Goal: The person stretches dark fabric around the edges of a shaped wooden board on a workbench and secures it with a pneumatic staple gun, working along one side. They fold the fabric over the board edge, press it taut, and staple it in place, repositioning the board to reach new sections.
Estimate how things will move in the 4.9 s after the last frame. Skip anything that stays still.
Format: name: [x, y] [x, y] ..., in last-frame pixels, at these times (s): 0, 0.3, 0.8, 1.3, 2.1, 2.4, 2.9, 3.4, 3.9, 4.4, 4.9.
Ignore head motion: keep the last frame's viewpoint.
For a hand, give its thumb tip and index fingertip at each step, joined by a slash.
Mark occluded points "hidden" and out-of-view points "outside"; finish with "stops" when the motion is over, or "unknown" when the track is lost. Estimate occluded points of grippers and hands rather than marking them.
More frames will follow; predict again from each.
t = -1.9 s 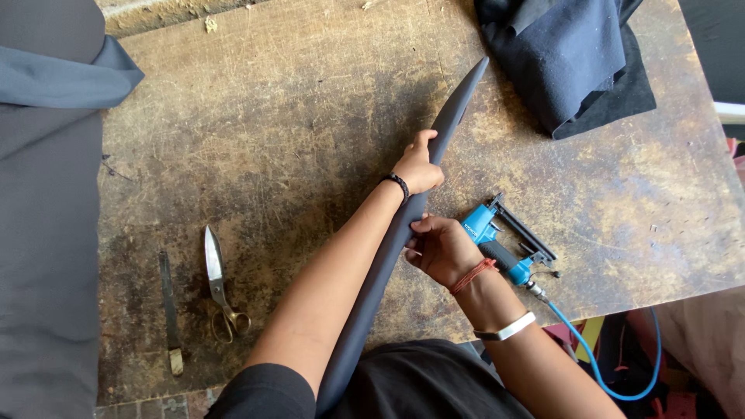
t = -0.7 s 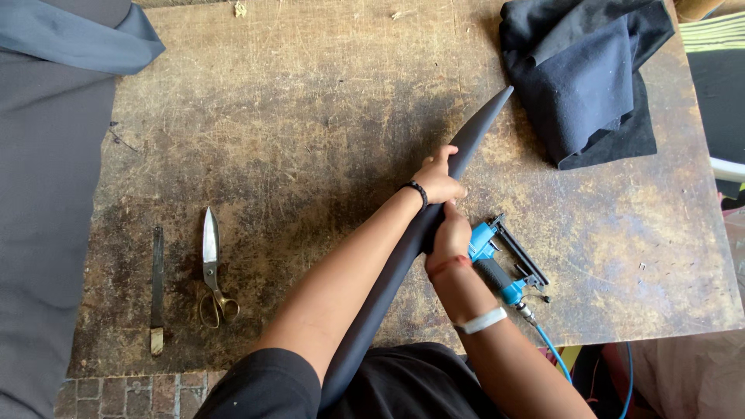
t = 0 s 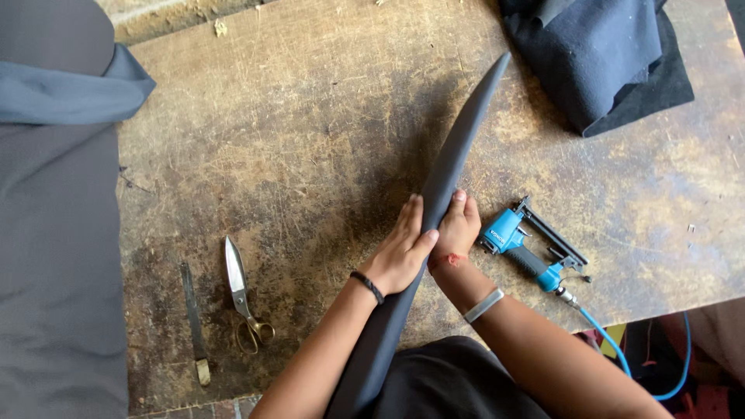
wooden board wrapped in dark fabric: [413, 258] [394, 258] [383, 262] [374, 260] [377, 270] [379, 267] [441, 180] [471, 164] [466, 171] [469, 162] [444, 183]
blue pneumatic staple gun with hose: [530, 244] [530, 244] [529, 242] [462, 200] [438, 257] [457, 247] [550, 267] [550, 267] [550, 267] [550, 267] [542, 256]
left hand: [434, 228]/[415, 192] [418, 204]/[407, 163] [396, 212]/[389, 166] [390, 216]/[385, 165] [379, 290]/[371, 185] [384, 275]/[381, 184] [446, 186]/[445, 118] [476, 176]/[467, 135] [443, 241]/[435, 190] [435, 239]/[435, 189] [424, 218]/[428, 168]
right hand: [462, 194]/[447, 196] [433, 174]/[423, 185] [501, 255]/[531, 219] [441, 206]/[457, 208] [423, 274]/[450, 281] [444, 260]/[460, 265] [459, 251]/[455, 245] [453, 230]/[444, 234] [456, 220]/[444, 226] [448, 210]/[443, 218] [504, 258]/[532, 232]

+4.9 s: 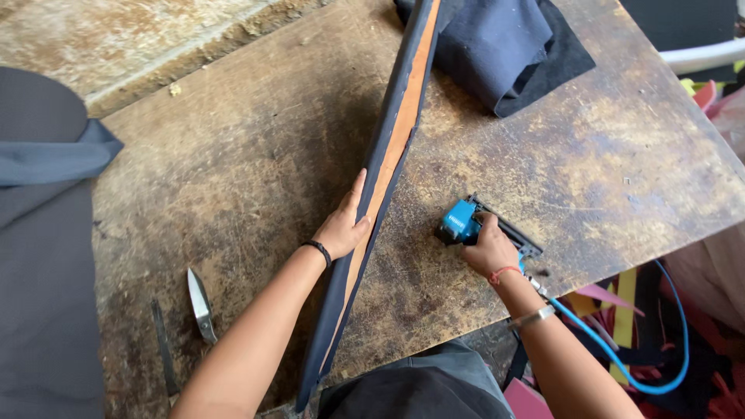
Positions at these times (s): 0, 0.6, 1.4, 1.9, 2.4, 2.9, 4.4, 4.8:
wooden board wrapped in dark fabric: [380, 180] [365, 184] [381, 167] [416, 172] [423, 181] [409, 170] [399, 182] [394, 194]
blue pneumatic staple gun with hose: [484, 233] [412, 185] [490, 226] [485, 243] [485, 243] [497, 253] [425, 291] [479, 260]
left hand: [368, 218]/[360, 169] [360, 214]/[350, 164] [377, 218]/[366, 162] [423, 203]/[399, 164] [414, 269]/[405, 223] [398, 259]/[384, 208] [385, 267]/[368, 202] [385, 268]/[367, 213]
right hand: [461, 247]/[484, 217] [400, 197]/[408, 185] [461, 239]/[473, 204] [412, 241]/[402, 247] [434, 240]/[425, 247] [459, 260]/[483, 232] [417, 286]/[426, 269] [450, 261]/[461, 229]

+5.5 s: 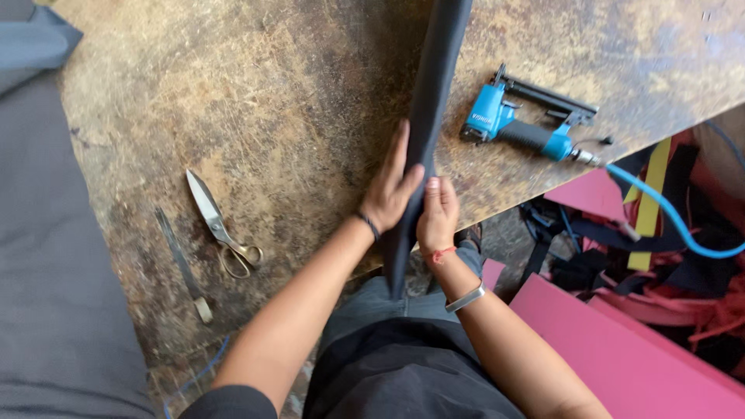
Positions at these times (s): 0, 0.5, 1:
wooden board wrapped in dark fabric: [436, 76] [438, 63] [425, 11]
left hand: [422, 168]/[404, 121] [427, 199]/[412, 151] [414, 187]/[397, 132]
right hand: [435, 178]/[426, 191] [442, 180]/[433, 191] [471, 148]/[483, 129]

